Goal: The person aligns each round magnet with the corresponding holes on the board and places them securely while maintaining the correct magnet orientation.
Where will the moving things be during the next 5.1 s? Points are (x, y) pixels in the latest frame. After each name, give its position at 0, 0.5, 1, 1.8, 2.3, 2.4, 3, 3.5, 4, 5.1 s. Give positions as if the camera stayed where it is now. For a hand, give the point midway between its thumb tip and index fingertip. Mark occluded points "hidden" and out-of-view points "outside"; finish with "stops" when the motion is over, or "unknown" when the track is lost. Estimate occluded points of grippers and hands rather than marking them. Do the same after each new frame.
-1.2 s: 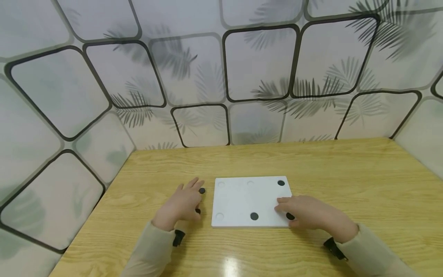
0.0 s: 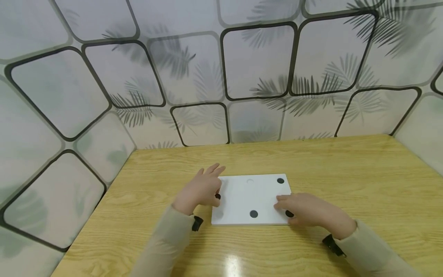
round black magnet: (218, 196) (230, 189) (241, 182) (250, 176) (252, 180) stops
left hand: (213, 199) (225, 192) (236, 184) (246, 179) (248, 181) stops

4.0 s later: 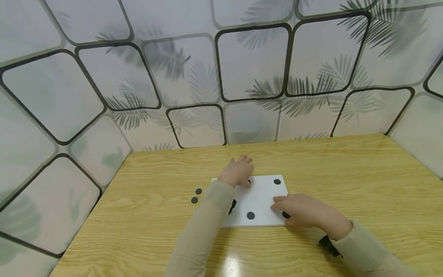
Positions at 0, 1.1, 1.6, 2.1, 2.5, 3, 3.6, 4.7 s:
left hand: (247, 182) (247, 181) (232, 183) (211, 188) (198, 194) (194, 199) (194, 202) (191, 205)

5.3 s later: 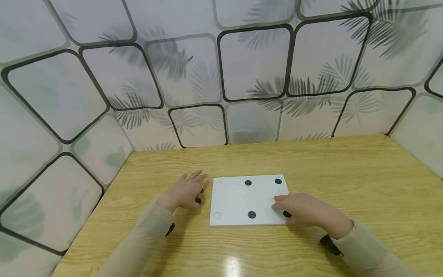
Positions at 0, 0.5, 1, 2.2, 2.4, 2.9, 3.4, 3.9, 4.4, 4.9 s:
round black magnet: (198, 201) (204, 199) (208, 200) (220, 210) (220, 211) (219, 214) stops
left hand: (193, 202) (199, 201) (204, 203) (214, 211) (215, 212) (215, 216) stops

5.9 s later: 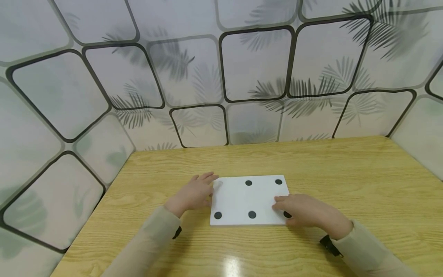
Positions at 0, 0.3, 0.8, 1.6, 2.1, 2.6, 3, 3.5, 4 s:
left hand: (210, 204) (207, 200) (201, 195) (198, 195) (199, 195) (200, 194) (202, 195) stops

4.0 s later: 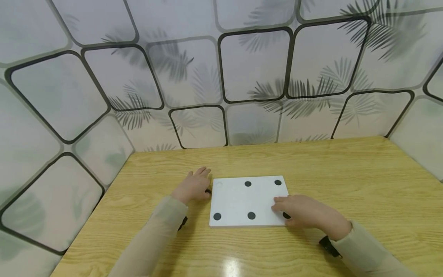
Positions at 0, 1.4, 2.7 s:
round black magnet: (208, 191) (216, 185) hidden
left hand: (204, 195) (211, 188) (226, 189)

